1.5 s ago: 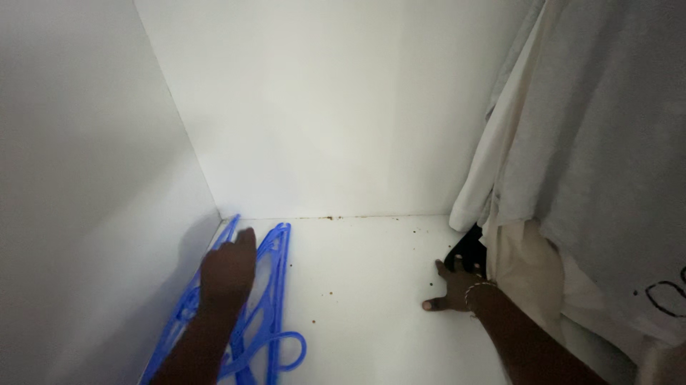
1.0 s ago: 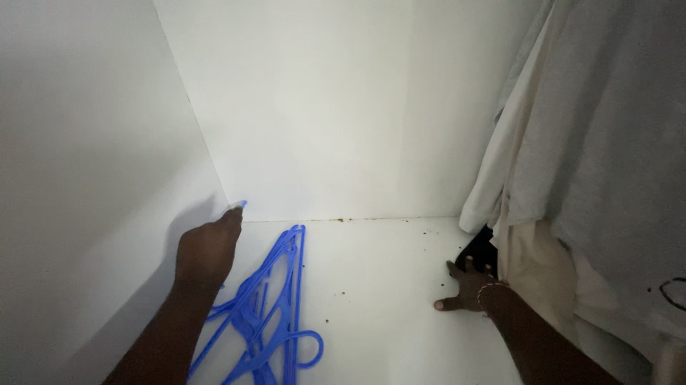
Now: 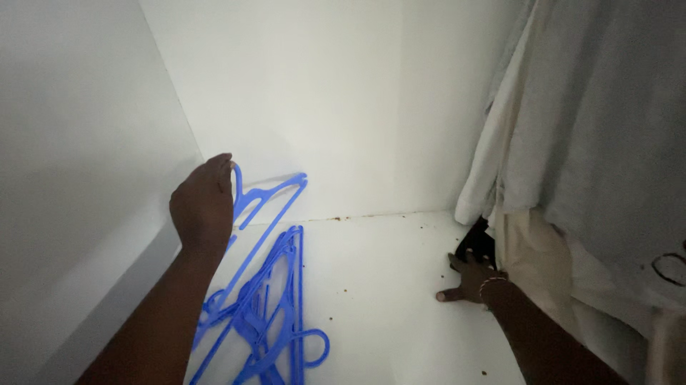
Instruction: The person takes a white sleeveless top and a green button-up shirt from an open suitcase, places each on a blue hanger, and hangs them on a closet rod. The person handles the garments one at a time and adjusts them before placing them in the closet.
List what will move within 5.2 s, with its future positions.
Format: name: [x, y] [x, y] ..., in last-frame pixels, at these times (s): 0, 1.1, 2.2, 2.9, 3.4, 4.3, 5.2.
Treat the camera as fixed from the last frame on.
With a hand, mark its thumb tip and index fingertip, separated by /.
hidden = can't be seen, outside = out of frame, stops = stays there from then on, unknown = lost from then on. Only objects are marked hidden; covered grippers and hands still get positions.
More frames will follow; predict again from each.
blue plastic hanger: [240, 237] [442, 269] outside hidden hidden hidden hidden
left hand: [226, 163]/[221, 158] [462, 167]/[462, 165] outside unknown
right hand: [435, 303]/[452, 254] [532, 275]/[525, 270] outside unknown

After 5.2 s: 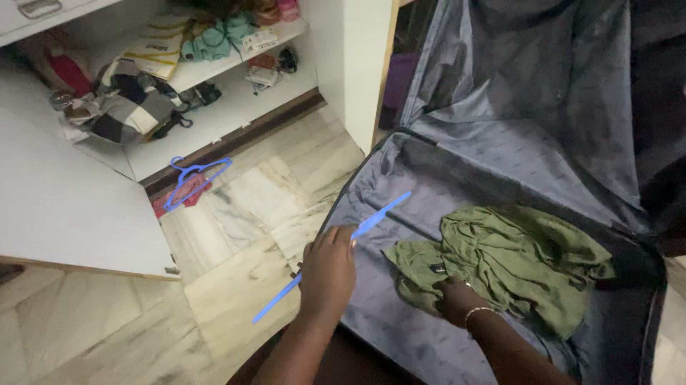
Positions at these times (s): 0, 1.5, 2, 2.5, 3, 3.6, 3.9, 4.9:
blue plastic hanger: [334, 252] [335, 276] [372, 358] stops
green button-up shirt: [504, 265] [557, 294] [616, 376] [513, 285] [518, 292] outside [621, 313] [677, 311]
left hand: [353, 243]/[353, 228] [400, 248]/[402, 252] [478, 184]/[481, 207] [397, 73]/[418, 60] outside [535, 25]/[535, 22] [431, 165]/[424, 134] [400, 32]/[443, 11]
right hand: [436, 304]/[436, 286] [390, 306]/[376, 269] [506, 215]/[488, 161] [518, 179]/[512, 160] [524, 212]/[513, 199] [495, 137]/[485, 115] outside/[661, 20] outside

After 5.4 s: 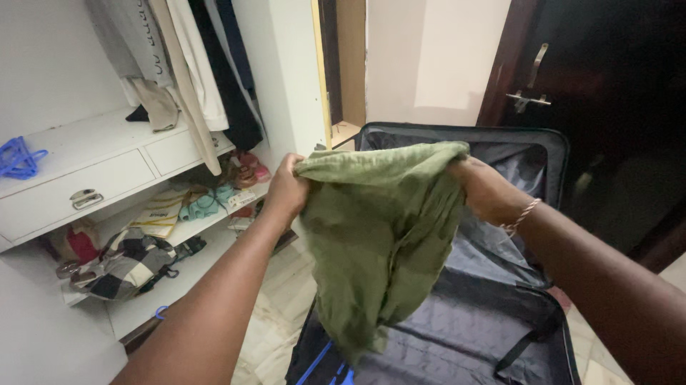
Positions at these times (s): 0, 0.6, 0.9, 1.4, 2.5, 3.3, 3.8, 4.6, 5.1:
green button-up shirt: [375, 241] [366, 248] [352, 248] [363, 251] [397, 252] [433, 288] [432, 275] [411, 290] [395, 289]
left hand: [308, 175]/[305, 165] [327, 135]/[332, 135] [316, 143]/[305, 154] [277, 213]/[286, 202] [287, 178]/[289, 167] [412, 272]/[418, 289] [360, 213]/[381, 204] [374, 216]/[418, 234] [379, 207]/[414, 228]
right hand: [443, 165]/[430, 174] [433, 219]/[422, 197] [436, 218]/[430, 206] [485, 179]/[476, 175] [527, 175]/[511, 182] [450, 185]/[440, 197] [475, 187]/[471, 199] [439, 212]/[428, 224] [422, 255]/[406, 259]

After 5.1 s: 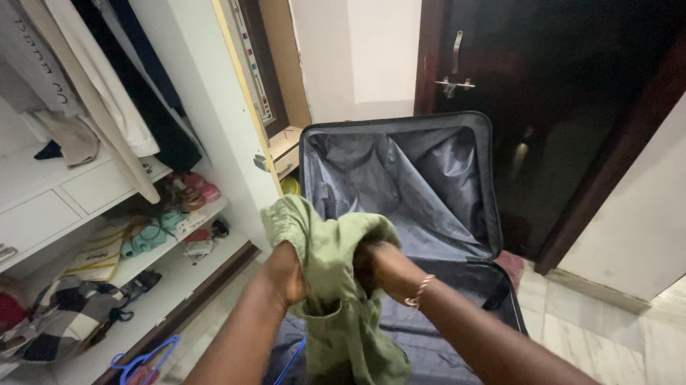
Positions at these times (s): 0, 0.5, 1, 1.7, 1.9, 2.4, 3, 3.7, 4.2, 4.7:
green button-up shirt: [341, 289] [353, 274] [354, 291] [357, 291] [349, 282] [329, 289] [340, 284] [339, 268] [340, 266] [333, 268]
left hand: [307, 210]/[347, 225] [306, 213]/[351, 227] [302, 227]/[341, 235] [319, 238]/[322, 224] [293, 227]/[309, 215] [244, 230]/[268, 221] [303, 216]/[339, 218] [321, 207]/[332, 203] [319, 208]/[324, 204] [285, 206]/[304, 203]
right hand: [366, 249]/[352, 255] [353, 253]/[348, 236] [348, 254]/[343, 242] [324, 248]/[320, 240] [329, 249]/[326, 244] [337, 237]/[331, 236] [341, 197]/[330, 195] [353, 242]/[360, 239] [366, 219]/[367, 217] [419, 161]/[407, 172]

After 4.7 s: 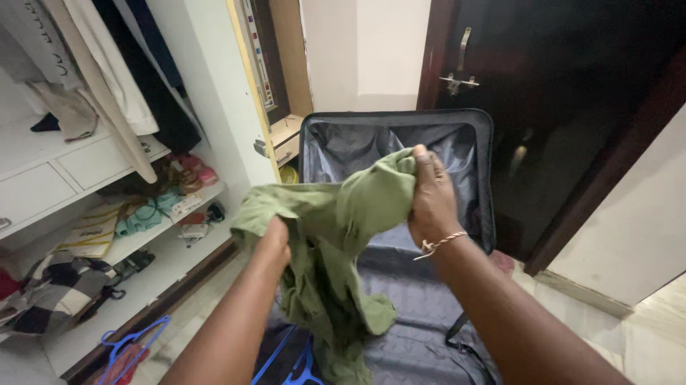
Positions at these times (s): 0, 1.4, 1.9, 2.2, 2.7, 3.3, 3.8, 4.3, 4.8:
green button-up shirt: [327, 257] [341, 279] [346, 298] [340, 309] [344, 313] [343, 312] [344, 309] [345, 307] [348, 293]
left hand: [282, 194]/[300, 192] [330, 219]/[325, 217] [313, 260]/[305, 269] [356, 223]/[349, 227] [362, 229]/[350, 220] [361, 217]/[349, 218] [358, 210]/[352, 223] [349, 206]/[345, 218] [319, 210]/[322, 220]
right hand: [419, 153]/[407, 164] [357, 220]/[361, 215] [382, 206]/[394, 208] [361, 226]/[373, 222] [373, 243]/[366, 233] [367, 239]/[364, 232] [370, 252]/[370, 252] [370, 233]/[376, 233] [398, 183]/[404, 165]

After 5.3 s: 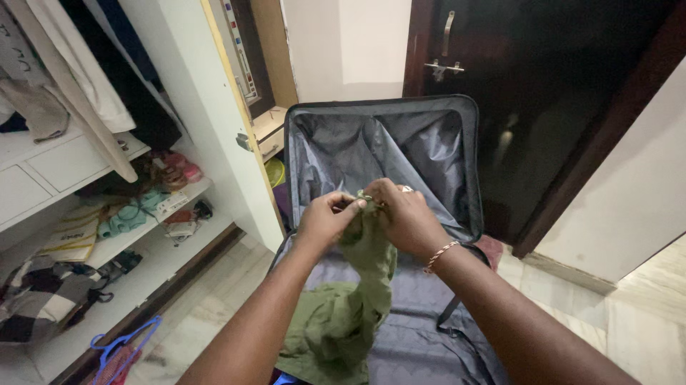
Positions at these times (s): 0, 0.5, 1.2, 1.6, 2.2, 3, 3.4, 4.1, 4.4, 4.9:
green button-up shirt: [348, 299] [345, 301] [348, 300] [344, 293] [359, 271] [388, 255] [377, 286] [386, 272] [377, 259] [359, 236]
left hand: [362, 205]/[356, 206] [344, 187]/[356, 201] [363, 197]/[361, 197] [372, 160]/[363, 167] [388, 224]/[381, 231] [373, 252]/[376, 253] [368, 170]/[384, 183] [381, 246]/[370, 220] [334, 211]/[334, 207] [338, 111]/[329, 105]
right hand: [381, 213]/[371, 191] [371, 207]/[368, 207] [384, 190]/[376, 183] [374, 196]/[371, 178] [460, 165]/[487, 128] [429, 132]/[424, 142] [378, 233]/[386, 212] [402, 183]/[396, 196] [409, 163]/[404, 177] [407, 146]/[382, 152]

